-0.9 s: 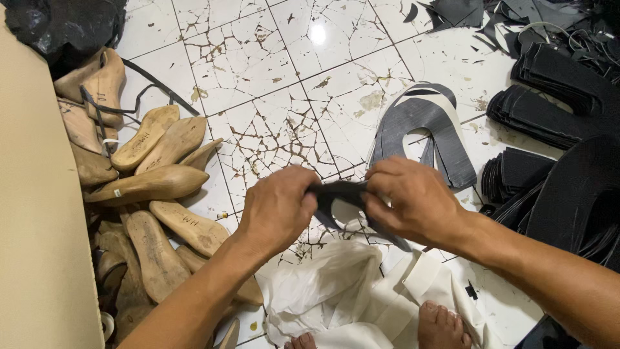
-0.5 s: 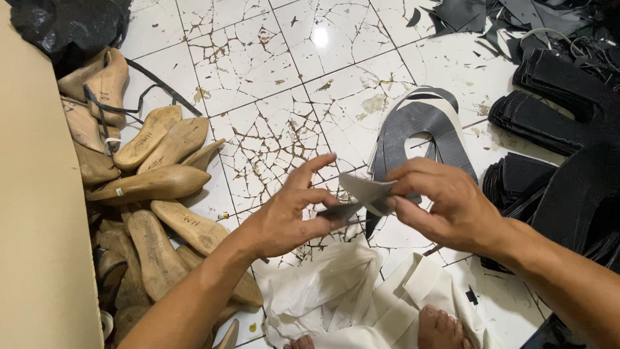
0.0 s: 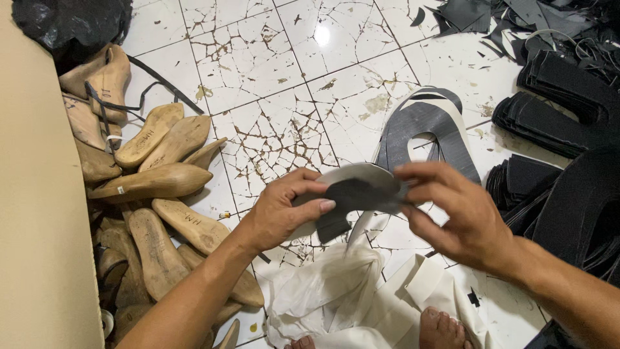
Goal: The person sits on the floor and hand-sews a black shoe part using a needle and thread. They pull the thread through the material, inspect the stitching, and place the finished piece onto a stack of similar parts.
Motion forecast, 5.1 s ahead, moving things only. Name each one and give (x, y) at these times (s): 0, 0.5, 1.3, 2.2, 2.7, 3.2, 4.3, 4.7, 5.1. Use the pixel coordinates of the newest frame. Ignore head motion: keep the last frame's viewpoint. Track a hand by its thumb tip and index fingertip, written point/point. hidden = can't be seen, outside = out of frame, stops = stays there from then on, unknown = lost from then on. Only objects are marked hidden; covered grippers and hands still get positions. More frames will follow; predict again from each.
black U-shaped shoe upper piece: (356, 189) (377, 185) (362, 189) (349, 206) stops
bunch of grey U-shaped shoe uppers: (420, 121) (420, 121) (420, 121) (423, 126) (417, 123) (429, 128) (435, 123) (433, 123) (440, 127)
left hand: (330, 208)/(333, 197) (345, 219)/(351, 203) (332, 217)/(337, 204) (336, 234)/(348, 218) (325, 222)/(335, 208) (326, 218)/(336, 210) (322, 212)/(330, 210) (322, 214)/(333, 209) (325, 215)/(336, 210)
right hand: (406, 214)/(408, 199) (410, 193)/(405, 185) (381, 204)/(376, 172) (419, 123)/(429, 102) (419, 119)/(430, 100) (435, 125)/(436, 123) (438, 133)/(463, 96) (439, 142)/(463, 105) (458, 140)/(469, 103)

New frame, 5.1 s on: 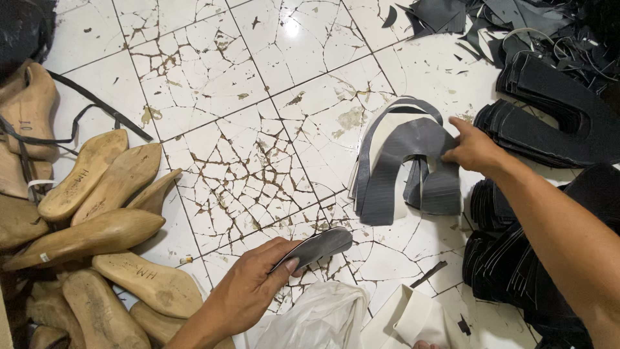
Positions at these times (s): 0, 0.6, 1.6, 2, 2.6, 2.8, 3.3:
black U-shaped shoe upper piece: (320, 246) (319, 248) (317, 248) (316, 248) (326, 237) (346, 207) (415, 125)
bunch of grey U-shaped shoe uppers: (417, 140) (412, 134) (400, 132) (396, 120) (408, 120) (408, 120) hidden
left hand: (295, 262)/(309, 250) (293, 262)/(303, 255) (290, 259)/(299, 256) (287, 259)/(294, 259) (303, 254)/(313, 249) (320, 247)/(328, 228) (380, 149)/(355, 131)
right hand: (437, 154)/(445, 111) (423, 131)/(435, 103) (398, 129)/(397, 108) (392, 113)/(398, 100) (373, 267)/(345, 227) (392, 218)/(383, 218) (448, 123)/(462, 113)

